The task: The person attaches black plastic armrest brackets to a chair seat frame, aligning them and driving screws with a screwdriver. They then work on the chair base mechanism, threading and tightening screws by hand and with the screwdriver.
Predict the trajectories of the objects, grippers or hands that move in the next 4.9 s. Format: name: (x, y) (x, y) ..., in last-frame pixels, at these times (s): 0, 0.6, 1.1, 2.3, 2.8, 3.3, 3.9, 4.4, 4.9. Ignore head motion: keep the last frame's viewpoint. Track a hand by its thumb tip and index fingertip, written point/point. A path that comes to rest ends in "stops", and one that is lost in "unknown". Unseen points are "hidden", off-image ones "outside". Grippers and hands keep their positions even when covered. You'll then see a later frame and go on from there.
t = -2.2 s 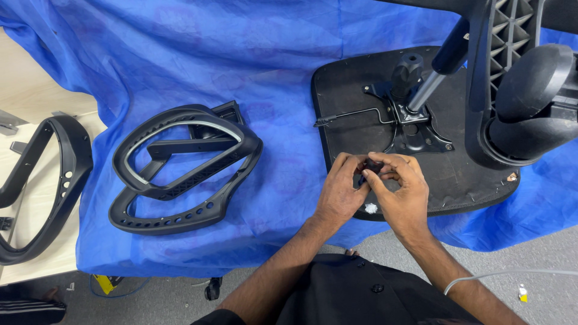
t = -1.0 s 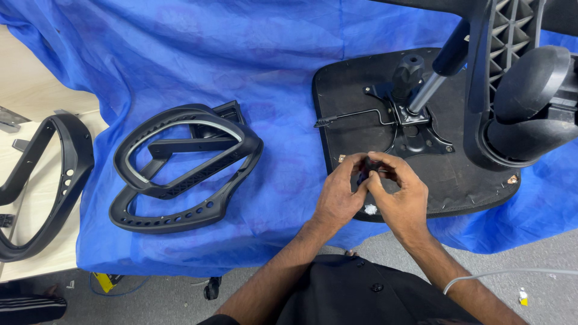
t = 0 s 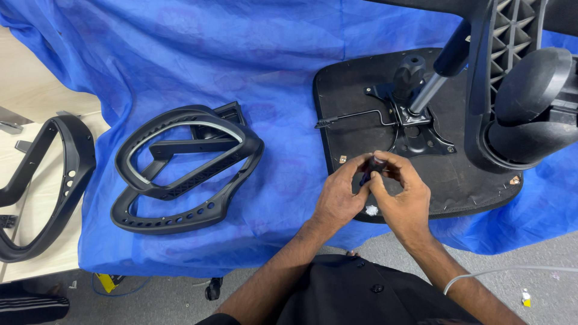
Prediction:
screwdriver with dark red handle: (370, 170) (371, 171) (370, 168) (365, 171) (364, 170) (361, 171) (359, 172) (359, 172) (364, 178)
left hand: (376, 182)/(371, 157) (374, 182)/(372, 159) (370, 181)/(369, 155) (371, 183)/(362, 163) (371, 180)/(363, 154) (367, 184)/(362, 155) (369, 181)/(361, 152) (373, 182)/(363, 157) (370, 189)/(363, 166)
right hand: (373, 175)/(378, 154) (377, 176)/(379, 154) (373, 176)/(375, 154) (368, 176)/(369, 154) (370, 174)/(369, 153) (363, 175)/(366, 154) (357, 180)/(359, 159) (360, 181)/(363, 161) (363, 183)/(369, 165)

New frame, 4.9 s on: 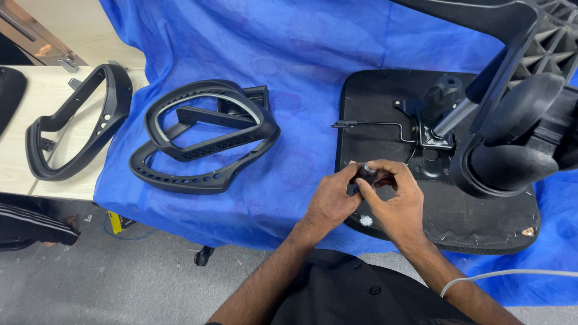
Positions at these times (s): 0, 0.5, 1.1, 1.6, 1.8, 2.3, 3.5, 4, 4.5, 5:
left hand: (367, 190)/(366, 168) (373, 189)/(369, 169) (369, 188)/(369, 165) (364, 185)/(365, 164) (361, 189)/(365, 174) (361, 183)/(366, 166) (366, 183)/(369, 157) (368, 184)/(370, 155) (367, 186)/(372, 159) (368, 181)/(369, 161)
right hand: (361, 183)/(371, 166) (368, 183)/(378, 167) (370, 180)/(380, 160) (359, 181)/(371, 158) (360, 183)/(367, 159) (358, 178)/(367, 156) (362, 176)/(371, 151) (367, 178)/(378, 151) (363, 178)/(367, 154) (365, 177)/(368, 155)

